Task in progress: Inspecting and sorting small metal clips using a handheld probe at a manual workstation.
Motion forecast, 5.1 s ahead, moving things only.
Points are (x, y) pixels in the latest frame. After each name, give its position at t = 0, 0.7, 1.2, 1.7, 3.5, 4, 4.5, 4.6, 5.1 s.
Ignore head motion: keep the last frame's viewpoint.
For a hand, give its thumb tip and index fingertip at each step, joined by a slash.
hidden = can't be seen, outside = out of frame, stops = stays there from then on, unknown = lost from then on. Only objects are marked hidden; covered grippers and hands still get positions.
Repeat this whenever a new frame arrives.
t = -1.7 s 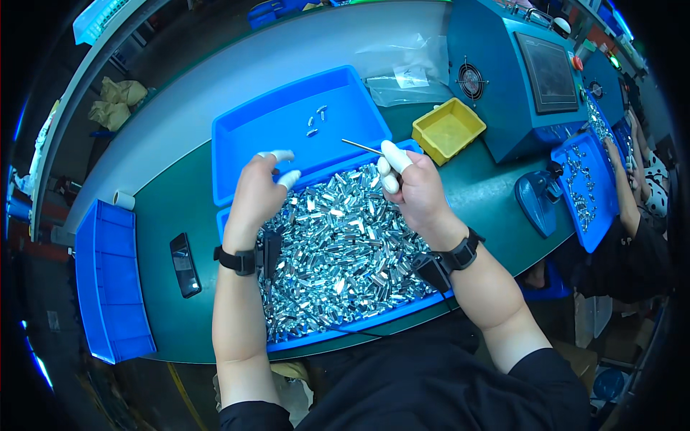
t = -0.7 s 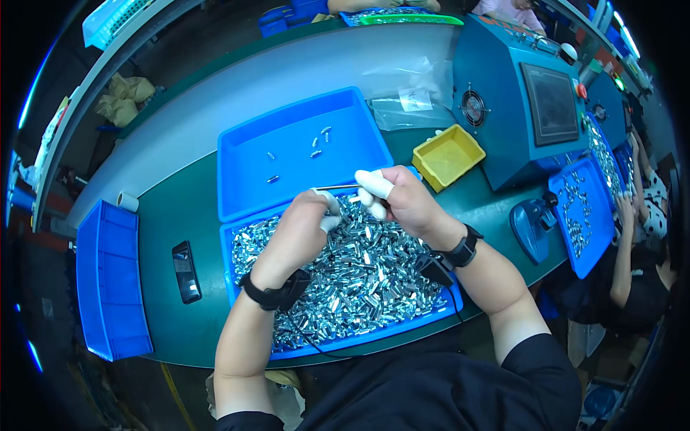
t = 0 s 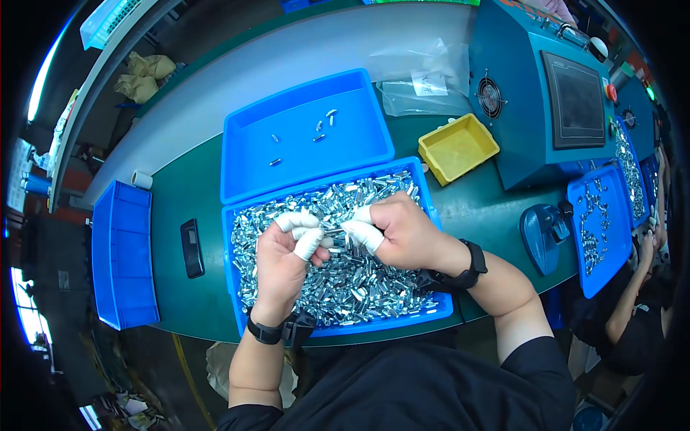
thin metal probe: (337, 230) (328, 224) (345, 202) (339, 220) (394, 178) (386, 193) (366, 220) (364, 227) (367, 228)
small silver metal clip: (325, 230) (336, 217) (288, 140) stops
small silver metal clip: hidden hidden hidden (304, 222) (314, 160) (308, 143) stops
small silver metal clip: hidden hidden hidden hidden hidden hidden (350, 219) (350, 225) (368, 225)
left hand: (319, 234)/(316, 225) (321, 227)/(319, 220) (297, 226)/(301, 210) (299, 246)/(300, 233) (323, 188)/(319, 178) (343, 219)/(344, 207) (346, 228)/(345, 215) (349, 231)/(349, 225) (367, 238)/(366, 228)
right hand: (351, 226)/(362, 235) (337, 213)/(350, 237) (359, 195)/(369, 219) (353, 215)/(363, 233) (413, 175)/(415, 199) (402, 191)/(409, 211) (383, 221)/(395, 223) (385, 229)/(397, 230) (376, 226)/(391, 245)

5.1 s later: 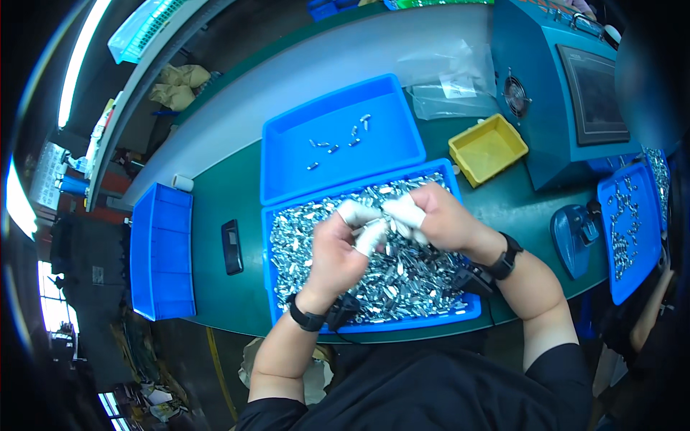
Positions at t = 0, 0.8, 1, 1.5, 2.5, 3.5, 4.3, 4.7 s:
thin metal probe: (381, 219) (403, 183) (398, 187) (394, 191) (390, 197) (398, 222) (405, 187) (409, 191)
small silver metal clip: (383, 217) (359, 122) stops
small silver metal clip: hidden hidden hidden hidden (368, 209) (415, 221) (418, 149) (418, 149)
left hand: (381, 228)/(380, 219) (363, 216)/(368, 203) (364, 210)/(367, 195) (372, 218)/(372, 207) (357, 215)/(357, 204) (391, 229)/(391, 220) (368, 196)/(367, 179) (386, 216)/(392, 200)
right hand: (389, 217)/(402, 234) (419, 183)/(426, 195) (417, 186)/(423, 195) (412, 191)/(418, 198) (408, 198)/(416, 206) (410, 223)/(417, 231) (424, 188)/(427, 203) (425, 190)/(427, 204)

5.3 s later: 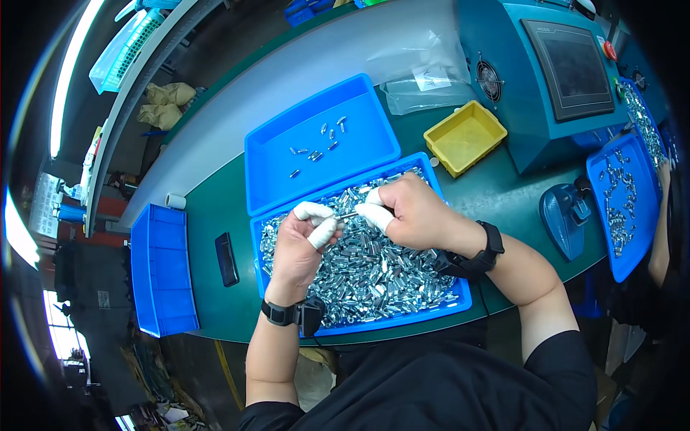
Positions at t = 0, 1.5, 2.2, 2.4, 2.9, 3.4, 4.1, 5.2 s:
thin metal probe: (349, 215) (376, 172) (369, 190) (369, 197) (363, 210) (363, 200) (364, 186) (362, 202)
small silver metal clip: (335, 218) (329, 186) (316, 156) (316, 156) (316, 156) (316, 156) hidden hidden
small silver metal clip: hidden hidden hidden (343, 213) (352, 216) (360, 215) (323, 172) (334, 155)
left hand: (328, 218)/(327, 212) (325, 188)/(322, 181) (327, 220)/(327, 210) (340, 220)/(335, 203) (340, 223)/(340, 208) (356, 221)/(358, 216) (322, 178)/(320, 173) (334, 218)/(330, 206)
right hand: (367, 212)/(378, 217) (386, 167)/(396, 188) (380, 179)/(397, 196) (380, 185)/(400, 201) (373, 198)/(392, 208) (368, 214)/(381, 226) (379, 188)/(387, 198) (374, 192)/(391, 202)

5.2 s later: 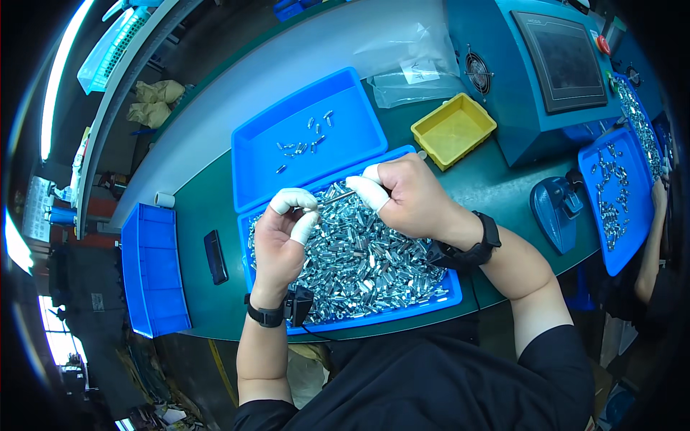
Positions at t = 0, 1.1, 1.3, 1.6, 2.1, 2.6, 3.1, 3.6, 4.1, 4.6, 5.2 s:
thin metal probe: (342, 197) (351, 206) (341, 202) (361, 165) (352, 179) (336, 200) (339, 200) (341, 201) (341, 186) (338, 198) (333, 200)
small silver metal clip: (318, 208) (348, 206) (346, 199) (300, 170) hidden hidden hidden hidden hidden hidden hidden
small silver metal clip: hidden hidden hidden hidden hidden (311, 207) (336, 207) (335, 199) hidden hidden hidden
left hand: (315, 214)/(310, 202) (345, 210)/(341, 203) (340, 202)/(339, 195) (305, 181)/(301, 174) (326, 220)/(332, 202) (303, 210)/(301, 200) (334, 211)/(337, 209) (326, 202)/(322, 193) (333, 213)/(331, 197) (339, 221)/(337, 210) (304, 210)/(308, 204)
right hand: (354, 187)/(372, 197) (350, 198)/(360, 220) (353, 193)/(363, 215) (373, 164)/(381, 186) (365, 170)/(378, 191) (351, 193)/(368, 205) (348, 209)/(357, 215) (354, 192)/(365, 203) (358, 179)/(374, 193) (351, 192)/(368, 205) (346, 193)/(366, 203)

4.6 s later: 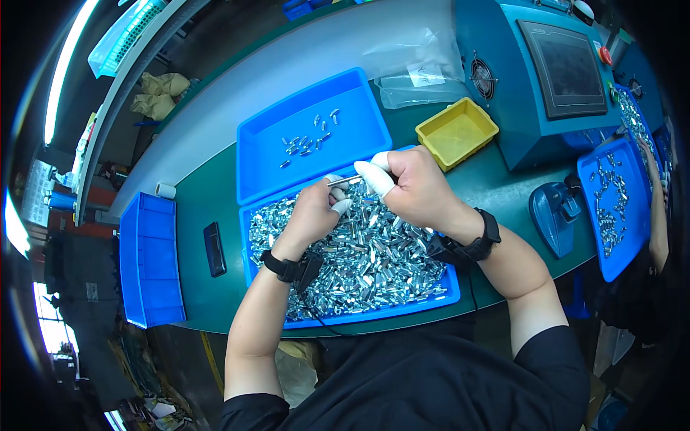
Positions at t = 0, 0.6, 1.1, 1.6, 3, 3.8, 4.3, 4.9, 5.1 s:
thin metal probe: (349, 179) (345, 181) (341, 189) (335, 190) (370, 160) (351, 184) (339, 203) (342, 194) (355, 181)
small silver metal clip: hidden hidden hidden hidden hidden (330, 196) (332, 205) (346, 190) (351, 181)
left hand: (345, 208)/(344, 198) (314, 192)/(318, 186) (321, 196)/(325, 187) (321, 195)/(323, 190) (343, 188)/(341, 175) (329, 206)/(328, 195) (329, 208)/(326, 202) (347, 197)/(342, 191) (349, 185)/(348, 178)
right hand: (363, 173)/(378, 187) (357, 174)/(375, 186) (351, 179)/(358, 183) (352, 187)/(362, 190) (386, 153)/(398, 170) (367, 174)/(381, 184) (355, 201)/(368, 203) (357, 188)/(370, 209) (367, 176)/(381, 190)

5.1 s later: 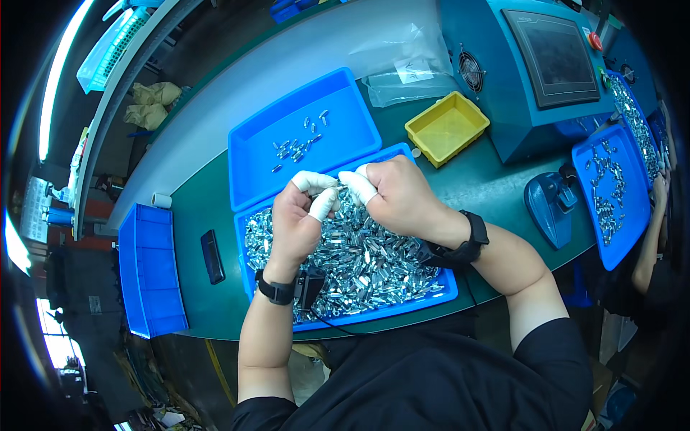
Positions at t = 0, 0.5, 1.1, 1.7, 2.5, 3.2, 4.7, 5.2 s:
thin metal probe: (339, 187) (355, 163) (342, 177) (335, 198) (350, 162) (343, 172) (334, 200) (352, 172)
small silver metal clip: hidden hidden (334, 202) (325, 202) (299, 167) hidden hidden hidden
left hand: (333, 191)/(332, 185) (310, 170)/(306, 164) (334, 205)/(333, 197) (321, 206)/(325, 199) (304, 179)/(302, 169) (323, 238)/(326, 225) (330, 206)/(323, 195) (346, 217)/(346, 203)
right hand: (351, 182)/(365, 195) (374, 162)/(386, 176) (358, 168)/(376, 181) (352, 192)/(365, 195) (366, 160)/(375, 177) (358, 165)/(375, 181) (350, 193)/(365, 206) (369, 162)/(386, 176)

